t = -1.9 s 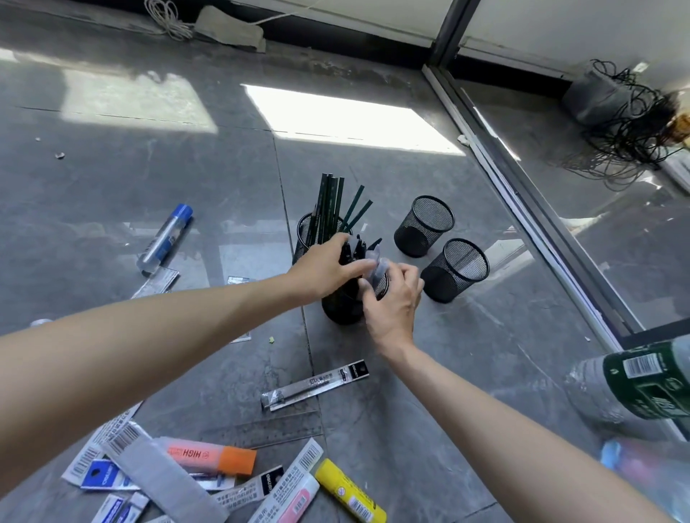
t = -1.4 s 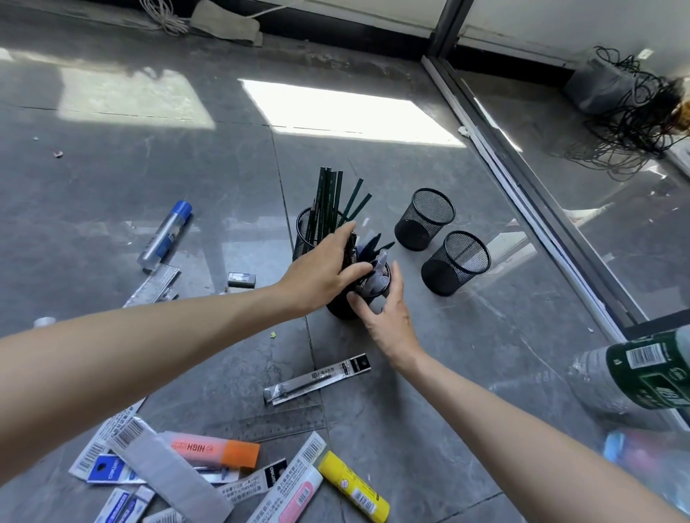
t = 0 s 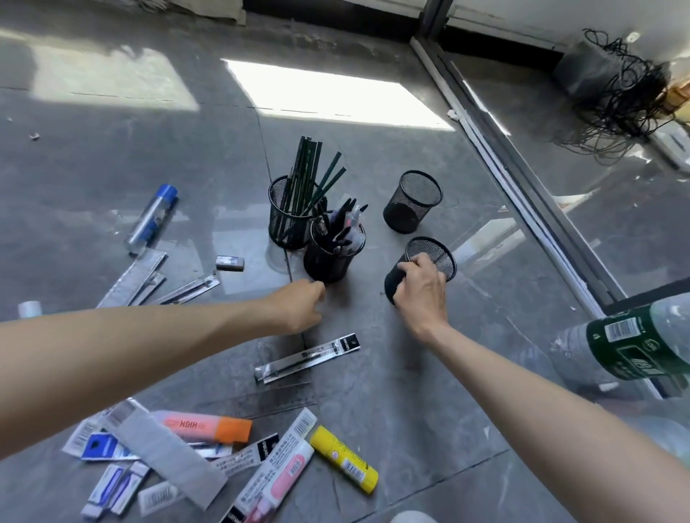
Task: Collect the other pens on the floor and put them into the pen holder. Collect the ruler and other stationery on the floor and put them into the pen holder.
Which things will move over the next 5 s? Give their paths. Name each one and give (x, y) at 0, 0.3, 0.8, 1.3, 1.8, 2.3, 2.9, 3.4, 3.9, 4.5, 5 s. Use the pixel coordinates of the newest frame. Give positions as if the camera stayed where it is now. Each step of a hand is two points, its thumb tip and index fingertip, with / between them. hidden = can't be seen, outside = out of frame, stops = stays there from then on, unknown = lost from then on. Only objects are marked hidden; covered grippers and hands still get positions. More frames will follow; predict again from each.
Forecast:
black mesh pen holder: (420, 270) (370, 292) (297, 312) (276, 310) stops
black-topped refill packet: (307, 358) (308, 361) (232, 365) (188, 455) (240, 444) (200, 409) (195, 400) (217, 408) (194, 395) hidden hidden
black-topped refill packet: (216, 470) (216, 470) (216, 470) (216, 470) (234, 481) (207, 433) (195, 413) (219, 413) hidden hidden hidden
black-topped refill packet: (267, 470) (267, 470) (267, 470) (267, 470) (281, 481) (289, 371) (260, 402) (250, 381) (220, 387) hidden hidden
blue-topped refill packet: hidden hidden (89, 410) (89, 410) (89, 410) (89, 410) (89, 410) (89, 410) (109, 389) (42, 452) (100, 443)
blue-topped refill packet: (140, 450) (140, 450) (140, 450) (140, 450) (140, 450) (140, 450) (140, 450) (140, 450) (140, 450) (176, 430) (203, 392)
left hand: (318, 313)/(319, 296) (297, 360)/(291, 329) (206, 379)/(215, 364) (183, 467)/(185, 439) (218, 464)/(225, 444) (212, 438)/(202, 435) (231, 402)/(224, 404) (168, 357)/(167, 379) (120, 391)/(112, 392) (100, 379)/(73, 403) (174, 361)/(161, 410)
right hand: (409, 279)/(401, 270) (356, 322)/(344, 315) (275, 349)/(270, 348) (269, 461)/(259, 450) (301, 480)/(296, 475) (261, 381)/(268, 415) (211, 368)/(200, 400) (195, 365)/(193, 389) (186, 438)/(210, 427) (190, 450)/(205, 438) (164, 382)/(162, 405)

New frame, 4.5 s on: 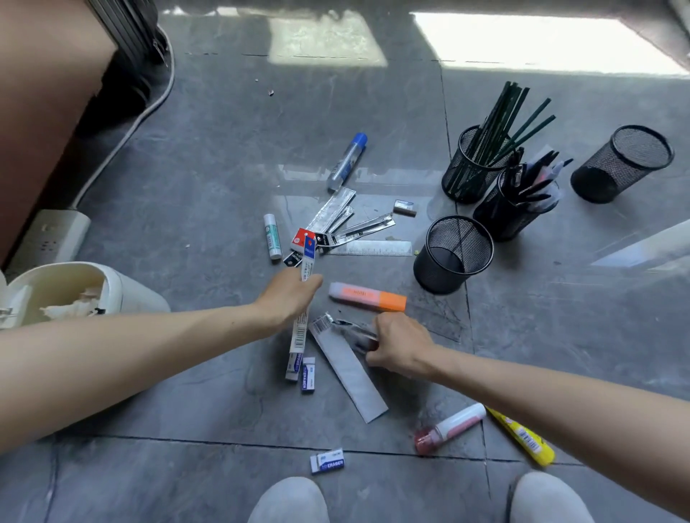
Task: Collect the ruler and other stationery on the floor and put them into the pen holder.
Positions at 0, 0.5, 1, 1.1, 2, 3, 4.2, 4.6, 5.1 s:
blue-topped refill packet: (302, 307) (351, 307) (390, 285) (391, 279) (394, 278) hidden hidden hidden hidden
blue-topped refill packet: (356, 332) (391, 307) (404, 281) (405, 273) (397, 271) hidden hidden hidden hidden
bunch of silvery refill packets: (345, 232) (345, 232) (345, 232) (345, 232) (333, 225) (388, 277) (392, 264) (471, 180) (466, 208)
left hand: (317, 277)/(306, 286) (378, 272)/(366, 306) (368, 237)/(370, 260) (352, 234)/(351, 245) (311, 240)/(320, 227) (375, 254)/(379, 261) (388, 268)/(400, 254) (434, 172)/(443, 199) (437, 221)/(439, 224)
right hand: (368, 349)/(382, 342) (365, 288)/(366, 303) (371, 260)/(360, 269) (373, 257)/(368, 266) (366, 264)/(371, 269) (360, 257)/(361, 267) (362, 271)/(365, 270) (448, 157)/(441, 188) (439, 196)/(454, 205)

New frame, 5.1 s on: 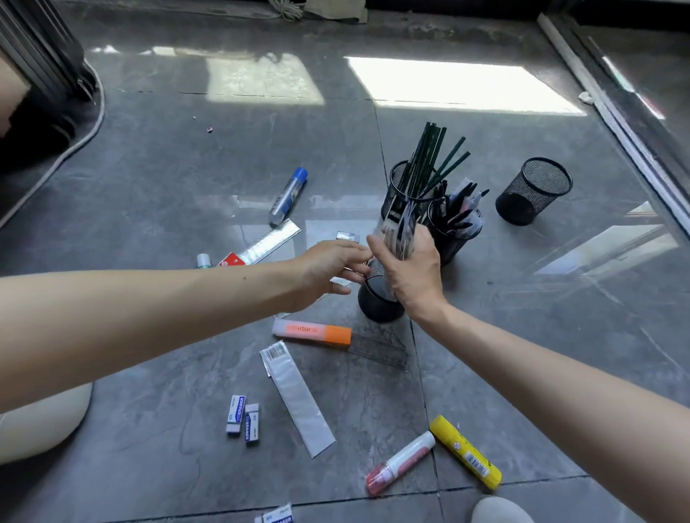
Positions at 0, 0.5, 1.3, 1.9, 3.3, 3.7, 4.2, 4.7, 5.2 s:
black mesh pen holder: (383, 291) (389, 288) (419, 246) (422, 233) stops
black mesh pen holder: (533, 191) (533, 191) (533, 191) (542, 202) (390, 275) stops
bunch of silvery refill packets: (397, 239) (387, 262) (407, 210) stops
orange highlighter: (313, 331) (313, 331) (313, 331) (313, 331) (315, 349) (349, 345) (393, 439) (398, 396) (451, 420)
yellow glue stick: (466, 452) (466, 452) (466, 452) (466, 452) (466, 452) (466, 452) (466, 452) (466, 452) (450, 444)
left hand: (370, 254)/(373, 256) (377, 277)/(372, 269) (403, 240)/(389, 236) (408, 226)/(395, 229) (296, 349)/(306, 331) (354, 354)/(345, 345) (325, 373)/(323, 379) (319, 394)/(320, 399) (330, 399)/(332, 405)
right hand: (368, 230)/(385, 238) (405, 238)/(392, 239) (514, 229)/(518, 222) (535, 212)/(537, 215) (384, 315)/(375, 304) (330, 314)/(329, 340) (382, 485)/(384, 437) (394, 416)/(396, 403) (443, 463)/(459, 429)

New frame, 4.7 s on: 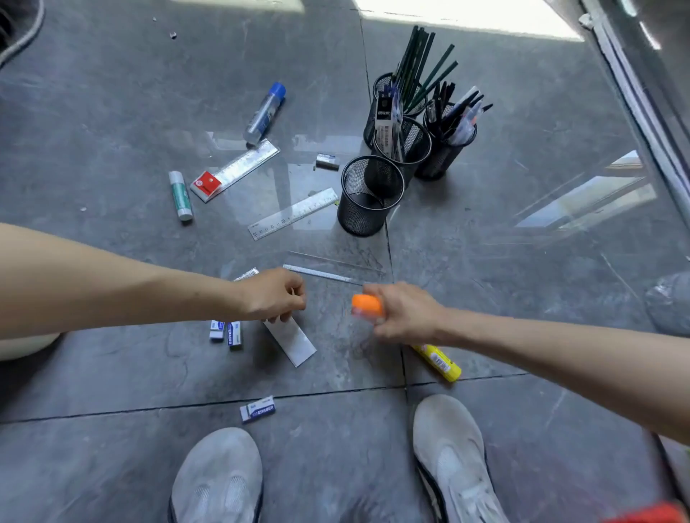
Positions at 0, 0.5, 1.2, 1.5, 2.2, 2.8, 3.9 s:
orange highlighter: (373, 307) (421, 329) (344, 235) (337, 239) (316, 220) (320, 226) (406, 166)
pink and white glue tube: hidden hidden (338, 243) (325, 242) (307, 223) (308, 229) (401, 153)
yellow glue stick: (433, 357) (418, 348) (331, 262) (306, 247) (290, 219) (291, 225) (385, 153)
green and white glue stick: (180, 196) (180, 196) (180, 196) (199, 167) (244, 99) (280, 116) (350, 140)
blue-capped glue bottle: (265, 114) (265, 114) (265, 114) (265, 114) (265, 114) (276, 104) (364, 141)
left hand: (298, 304)/(299, 308) (309, 308)/(310, 314) (294, 238)/(300, 243) (196, 190)/(171, 179) (237, 106)/(231, 99) (279, 125)/(269, 111) (374, 154)/(372, 141)
right hand: (368, 322)/(370, 310) (411, 362)/(427, 335) (310, 261)/(324, 244) (291, 230)/(295, 233) (276, 208)/(287, 207) (278, 213)/(283, 212) (374, 154)/(386, 137)

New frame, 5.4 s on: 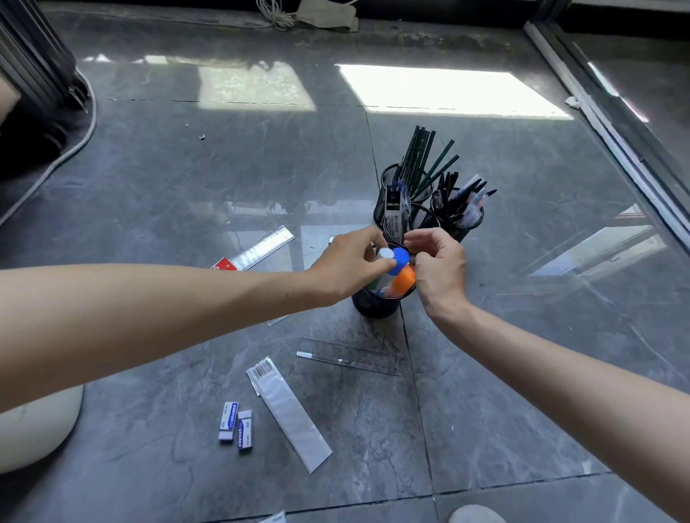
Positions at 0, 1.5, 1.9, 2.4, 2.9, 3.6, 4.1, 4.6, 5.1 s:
green and white glue stick: (382, 267) (376, 290) stops
small silver sharpener: hidden (349, 247) (321, 265) hidden hidden hidden hidden hidden hidden
blue and white eraser: (227, 421) (227, 421) (227, 421) (227, 421) (227, 428) (227, 439) (275, 349) (324, 301) (368, 258)
blue and white eraser: (245, 429) (245, 429) (245, 429) (245, 429) (253, 416) (284, 382) (307, 356) (365, 284) hidden
blue and white eraser: (274, 519) (274, 519) (274, 519) (274, 519) (274, 519) outside (301, 357) (352, 270) (390, 219)
left hand: (394, 259)/(385, 254) (345, 242)/(341, 239) (314, 269)/(313, 260) (221, 412)/(221, 405) (223, 412)/(257, 393) (223, 455)/(213, 438) (284, 358)/(285, 361) (343, 263)/(331, 272) (375, 270)/(362, 251)
right hand: (420, 265)/(405, 238) (424, 297)/(410, 284) (376, 346)/(370, 346) (257, 448)/(252, 448) (273, 427)/(261, 424) (283, 509)/(259, 495) (288, 349)/(270, 343) (339, 239)/(345, 250) (370, 233)/(386, 235)

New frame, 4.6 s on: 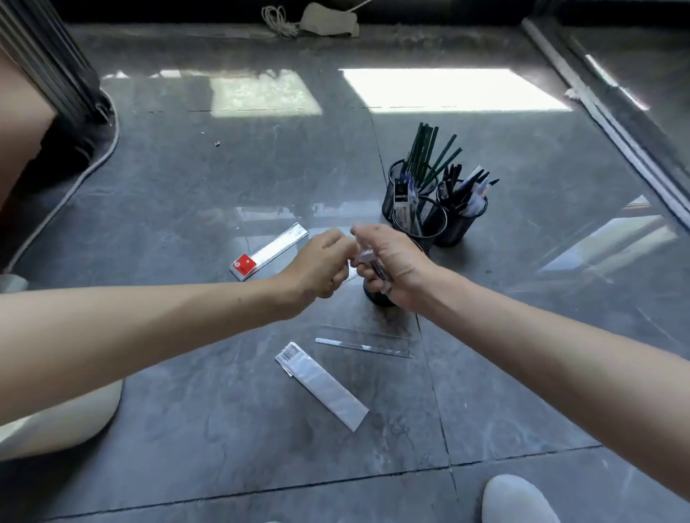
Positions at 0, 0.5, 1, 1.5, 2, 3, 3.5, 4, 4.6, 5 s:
blue and white eraser: (340, 287) (379, 247) (377, 249) (375, 251) hidden hidden hidden hidden hidden hidden
blue and white eraser: (365, 256) (399, 209) (392, 213) (390, 218) (387, 222) hidden hidden hidden hidden hidden
clear ruler with markings: (321, 287) (321, 287) (321, 287) (321, 287) (321, 287) (321, 287) (318, 285) (286, 304) (347, 331) (355, 335)
clear plastic ruler: (364, 341) (364, 341) (364, 341) (364, 341) (364, 341) (364, 341) (352, 342) (335, 330) (353, 333) (361, 336)
left hand: (357, 249)/(347, 257) (386, 258)/(373, 241) (357, 247)/(364, 236) (356, 248)/(361, 239) (373, 255)/(363, 238) (315, 296)/(303, 275) (304, 311)/(301, 296) (282, 327)/(281, 322) (300, 359)/(308, 346) (296, 342)/(315, 342)
right hand: (353, 228)/(359, 237) (380, 223)/(395, 224) (379, 226)/(395, 231) (382, 230)/(381, 233) (381, 238)/(381, 220) (324, 265)/(327, 265) (361, 347)/(355, 318) (316, 319)/(310, 319) (330, 325)/(320, 324) (325, 325)/(324, 335)

